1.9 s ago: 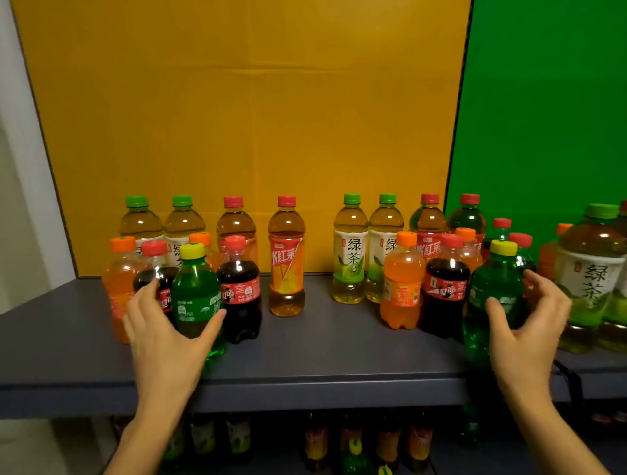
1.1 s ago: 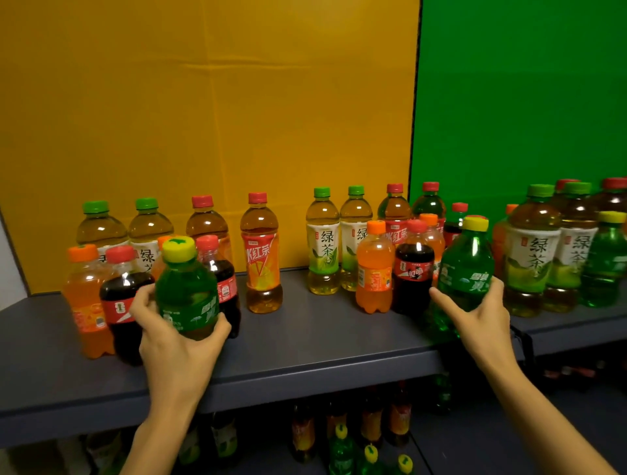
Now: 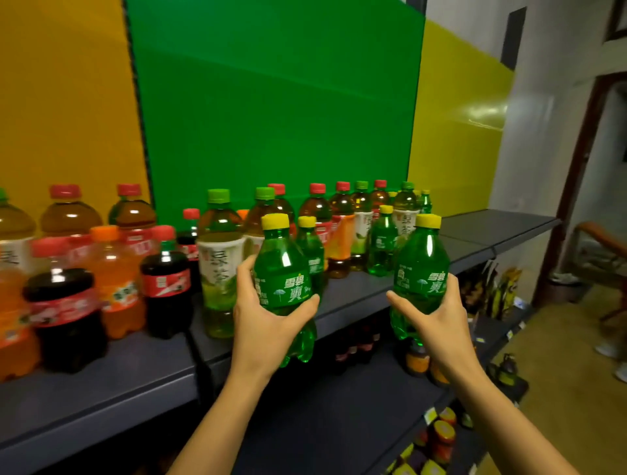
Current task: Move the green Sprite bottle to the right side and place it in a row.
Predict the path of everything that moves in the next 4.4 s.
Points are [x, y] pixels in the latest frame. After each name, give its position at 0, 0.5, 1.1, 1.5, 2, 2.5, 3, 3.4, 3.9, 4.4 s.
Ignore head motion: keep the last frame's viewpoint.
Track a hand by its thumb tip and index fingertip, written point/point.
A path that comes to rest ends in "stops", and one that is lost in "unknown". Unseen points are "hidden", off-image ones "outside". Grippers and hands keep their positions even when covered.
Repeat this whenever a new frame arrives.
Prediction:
green Sprite bottle: [283, 289] [413, 261] [448, 224] [431, 219] [409, 219] [402, 219] stops
green Sprite bottle: [419, 279] [487, 254] [477, 213] [450, 207] [422, 217] [414, 216] stops
green Sprite bottle: [310, 257] [310, 257] [310, 257] [310, 257] [310, 257] [310, 257] [310, 257] [310, 257] [310, 257] [300, 270]
left hand: [315, 303]/[279, 256] [438, 265]/[408, 236] [468, 227]/[440, 208] [445, 219]/[424, 206] [422, 220]/[400, 209] [412, 227]/[392, 215] [419, 220]/[405, 211] [442, 223]/[438, 229] [349, 258]/[321, 250] [320, 275]/[286, 266]
right hand: [390, 294]/[420, 265] [466, 262]/[485, 243] [463, 219]/[476, 206] [446, 212]/[448, 199] [420, 221]/[422, 210] [414, 227]/[416, 209] [428, 215]/[430, 199] [443, 216]/[443, 212] [392, 240]/[393, 210] [373, 255]/[377, 228]

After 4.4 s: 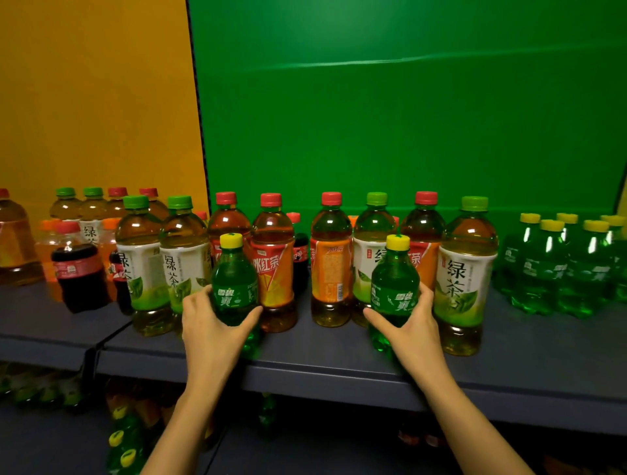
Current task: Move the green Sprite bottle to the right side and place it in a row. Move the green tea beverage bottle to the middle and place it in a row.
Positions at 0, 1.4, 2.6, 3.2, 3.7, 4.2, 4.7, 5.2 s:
green Sprite bottle: [235, 294] outside outside outside stops
green Sprite bottle: [395, 294] outside outside outside outside outside stops
left hand: [258, 309]/[215, 285] outside outside outside/[620, 266] [600, 280]/[504, 252] [588, 273]/[537, 250] [435, 277]/[417, 262] [396, 287]/[355, 250]
right hand: [362, 312]/[404, 273] outside outside outside outside outside [559, 283]/[574, 250] [424, 302]/[473, 251]

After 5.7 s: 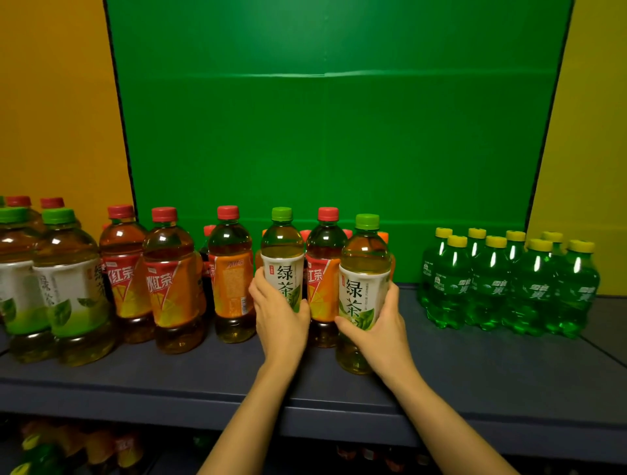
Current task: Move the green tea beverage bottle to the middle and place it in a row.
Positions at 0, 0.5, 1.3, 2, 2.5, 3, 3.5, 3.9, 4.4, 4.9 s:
green tea bottle: [283, 274] [270, 293] outside outside outside outside outside outside outside outside
green tea bottle: [364, 292] [370, 296] [166, 310] outside outside outside outside outside outside outside
left hand: [306, 298]/[262, 265] [298, 313]/[254, 279] outside outside outside outside outside outside outside outside
right hand: [332, 319]/[369, 272] [337, 318]/[372, 275] [119, 344]/[159, 285] outside outside outside outside outside outside outside

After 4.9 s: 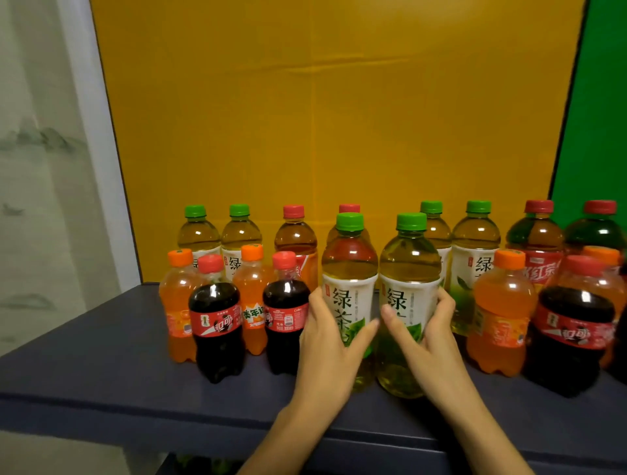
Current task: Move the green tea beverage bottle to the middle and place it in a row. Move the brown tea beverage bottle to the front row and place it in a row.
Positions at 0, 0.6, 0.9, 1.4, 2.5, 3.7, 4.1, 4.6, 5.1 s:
green tea bottle: [350, 299] [561, 295] stops
red-capped brown tea bottle: [297, 247] [297, 247] [297, 247] [301, 241] [581, 96] outside [610, 324] [603, 323] [603, 323]
red-capped brown tea bottle: [349, 210] [349, 210] [349, 210] [339, 227] outside outside outside outside outside
left hand: [380, 321]/[341, 278] [321, 223]/[297, 198] [317, 233]/[283, 210] [315, 256]/[309, 240] outside outside/[609, 263] outside/[586, 261] [575, 221]/[564, 217] [507, 268]/[507, 268]
right hand: [379, 318]/[417, 273] [412, 177]/[415, 161] [354, 213]/[351, 219] [357, 253]/[346, 248] outside outside outside outside outside

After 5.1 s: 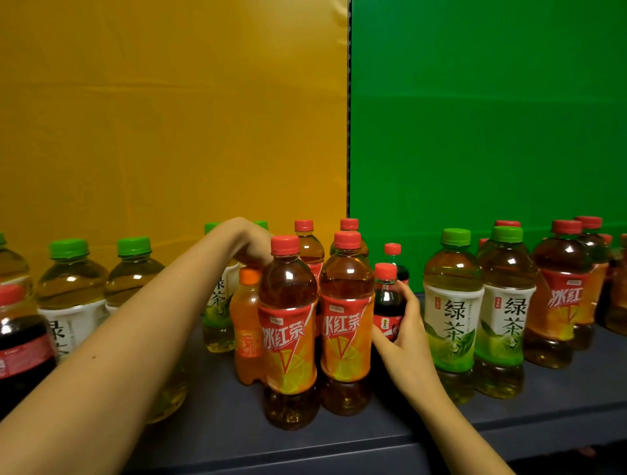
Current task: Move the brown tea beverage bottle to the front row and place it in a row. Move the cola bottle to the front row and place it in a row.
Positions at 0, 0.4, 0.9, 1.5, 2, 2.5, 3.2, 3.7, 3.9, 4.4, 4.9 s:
small cola bottle: hidden hidden [278, 232] [262, 216] [161, 120] outside outside outside [66, 393] [469, 399] [626, 346]
small cola bottle: [388, 311] [388, 309] [389, 276] [379, 204] [289, 107] [102, 203] outside [37, 415] [204, 406] outside outside
left hand: [272, 282]/[285, 282] [276, 277]/[283, 278] [289, 246]/[295, 245] [270, 200]/[263, 192] [141, 76]/[140, 77] outside outside outside [20, 340]/[62, 315] [514, 348]/[515, 320] outside
right hand: [356, 318]/[390, 274] [356, 314]/[387, 278] [360, 279]/[389, 246] [346, 202]/[382, 168] [255, 110]/[299, 64] [58, 199]/[121, 149] outside outside/[84, 329] [160, 413]/[226, 323] outside outside

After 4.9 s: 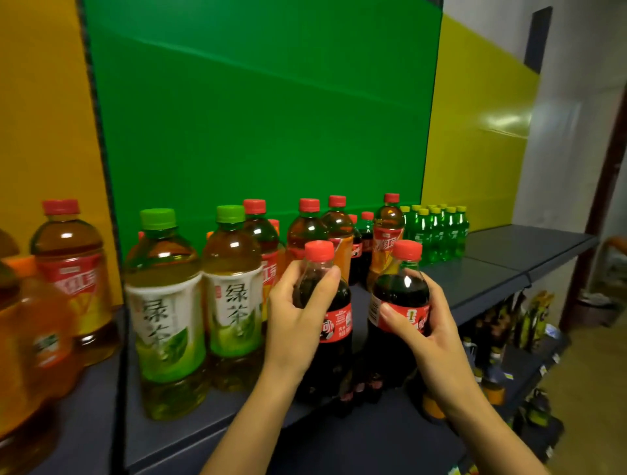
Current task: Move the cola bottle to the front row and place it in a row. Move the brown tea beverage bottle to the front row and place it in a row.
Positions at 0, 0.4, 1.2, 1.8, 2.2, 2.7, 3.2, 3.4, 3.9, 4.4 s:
small cola bottle: [321, 318] [375, 283] [366, 267] [360, 268] [360, 268] [360, 268] [360, 268] [360, 268] [360, 268] hidden
small cola bottle: [400, 313] [435, 275] [427, 252] [443, 238] [443, 238] [443, 238] [443, 238] [443, 238] [443, 238] hidden
red-capped brown tea bottle: [339, 238] [339, 238] [339, 238] [339, 238] [332, 254] [353, 237] [371, 201] [371, 193] [305, 239] outside
red-capped brown tea bottle: [387, 238] [387, 238] [387, 238] [387, 238] [388, 241] [394, 227] [416, 192] [431, 175] [406, 178] [270, 254]
left hand: [340, 269]/[344, 261] [396, 245]/[394, 237] [400, 239]/[382, 237] [360, 242]/[332, 220] [349, 251]/[310, 233] [367, 236]/[340, 215] [390, 204]/[360, 179] [386, 194]/[366, 169] [334, 227]/[282, 186] outside
right hand: [375, 306]/[397, 265] [415, 273]/[427, 245] [409, 257]/[420, 234] [399, 216]/[401, 193] [378, 225]/[388, 200] [384, 209]/[395, 183] [409, 176]/[419, 149] [431, 155]/[437, 128] [410, 154]/[406, 123] [262, 196]/[250, 142]

